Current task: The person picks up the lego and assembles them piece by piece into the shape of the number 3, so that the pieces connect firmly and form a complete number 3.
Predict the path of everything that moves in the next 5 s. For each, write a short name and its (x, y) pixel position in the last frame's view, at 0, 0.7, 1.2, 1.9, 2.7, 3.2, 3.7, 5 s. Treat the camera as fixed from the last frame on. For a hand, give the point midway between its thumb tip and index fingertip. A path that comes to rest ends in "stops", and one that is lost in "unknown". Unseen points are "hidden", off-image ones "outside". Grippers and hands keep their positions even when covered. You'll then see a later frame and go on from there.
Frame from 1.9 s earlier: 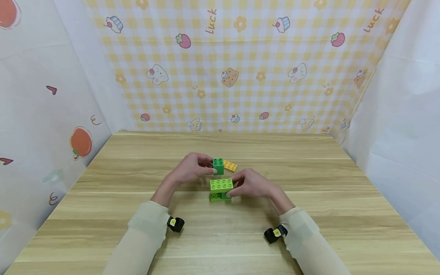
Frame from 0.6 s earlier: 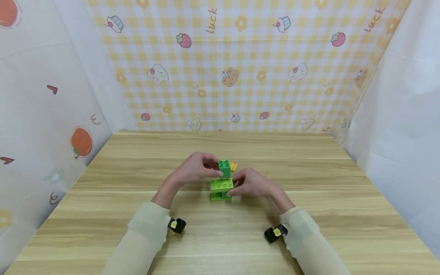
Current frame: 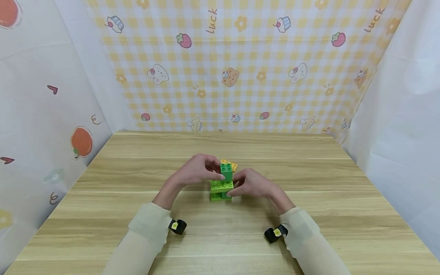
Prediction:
left hand: (222, 176) (221, 179) (221, 181) (221, 182) (221, 183) (221, 184) (221, 185) (216, 177)

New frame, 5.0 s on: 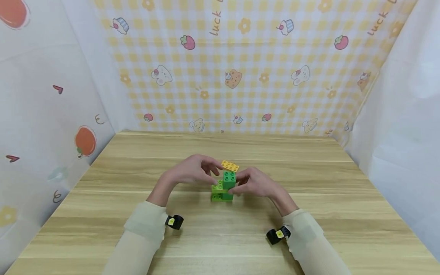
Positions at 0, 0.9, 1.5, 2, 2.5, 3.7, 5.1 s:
yellow flat lego plate: (230, 166) (230, 166) (230, 166) (230, 166) (230, 166) (228, 163) (222, 162)
left hand: (218, 178) (215, 164) (220, 164) (222, 165) (223, 165) (221, 165) (216, 167)

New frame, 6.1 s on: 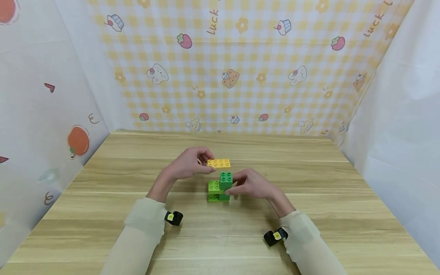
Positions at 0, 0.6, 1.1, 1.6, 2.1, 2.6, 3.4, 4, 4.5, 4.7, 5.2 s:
yellow flat lego plate: (219, 163) (219, 167) (219, 172) (220, 174) stops
left hand: (211, 167) (210, 171) (210, 175) (211, 177) (211, 178) (211, 180) (212, 180) (211, 180) (210, 186) (209, 190) (209, 191)

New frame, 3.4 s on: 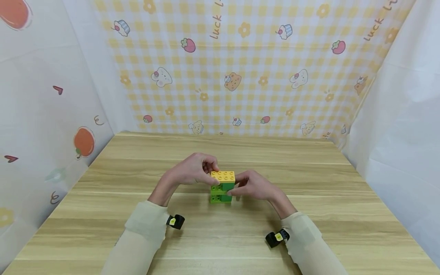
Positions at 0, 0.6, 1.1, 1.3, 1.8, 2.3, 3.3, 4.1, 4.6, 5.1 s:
dark green square brick: (228, 186) (228, 186) (228, 186) (228, 186) (228, 186) (227, 178) (221, 163) stops
yellow flat lego plate: (223, 176) (223, 177) (222, 177) (222, 177) (222, 177) (222, 168) (217, 154) stops
lime and green lego assembly: (221, 195) (221, 195) (221, 195) (221, 195) (221, 195) (220, 192) (218, 181) (217, 177) stops
left hand: (214, 181) (214, 181) (213, 187) (212, 191) (211, 191) (209, 186) (206, 171) stops
right hand: (224, 193) (224, 193) (224, 193) (224, 193) (224, 193) (222, 185) (221, 173) stops

